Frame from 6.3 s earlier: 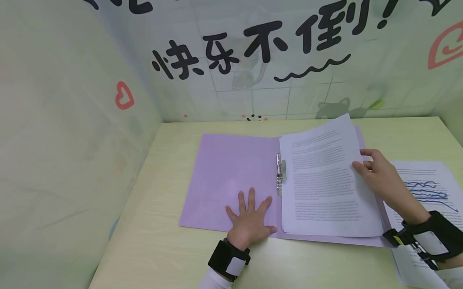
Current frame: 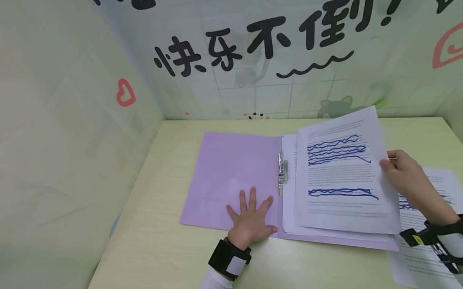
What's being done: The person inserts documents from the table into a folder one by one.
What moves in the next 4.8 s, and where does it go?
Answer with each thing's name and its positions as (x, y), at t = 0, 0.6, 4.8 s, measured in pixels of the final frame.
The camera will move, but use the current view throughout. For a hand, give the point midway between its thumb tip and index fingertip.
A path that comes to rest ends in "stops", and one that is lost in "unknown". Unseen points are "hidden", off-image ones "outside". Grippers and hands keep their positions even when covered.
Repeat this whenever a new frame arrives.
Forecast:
sheet with two bands of blue scribbles: (341, 174) (326, 181) (330, 176)
right hand: (374, 156) (351, 159) unknown

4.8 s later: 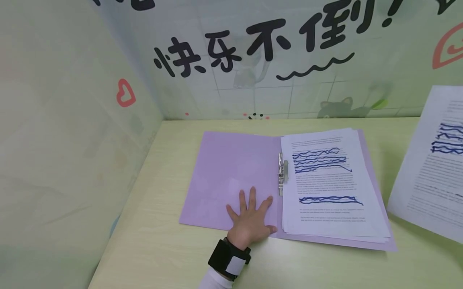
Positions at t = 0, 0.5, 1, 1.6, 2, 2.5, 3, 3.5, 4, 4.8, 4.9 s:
sheet with one band of blue scribbles: hidden hidden (381, 168) (340, 178) (333, 182) (335, 182) (335, 183) (329, 186) stops

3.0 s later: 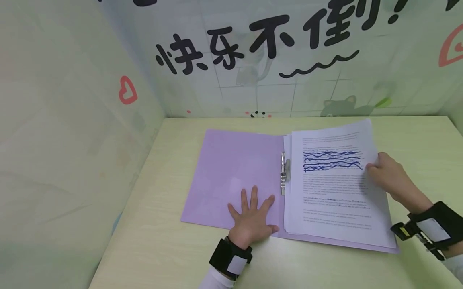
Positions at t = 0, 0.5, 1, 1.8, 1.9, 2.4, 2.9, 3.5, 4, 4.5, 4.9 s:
sheet with one band of blue scribbles: (338, 183) (331, 186) (330, 190) stops
right hand: (363, 160) (359, 159) (339, 155) (286, 157) (282, 157) (277, 159) (272, 166) (275, 172) (283, 170) (285, 173) (286, 176)

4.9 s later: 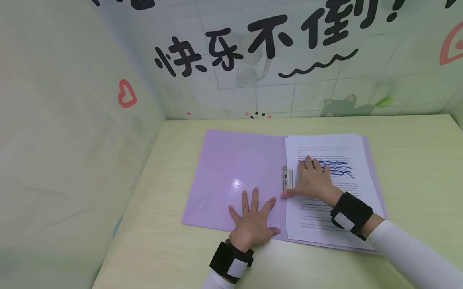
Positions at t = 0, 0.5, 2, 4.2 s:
right hand: (287, 177) (286, 178) (317, 197) (332, 169)

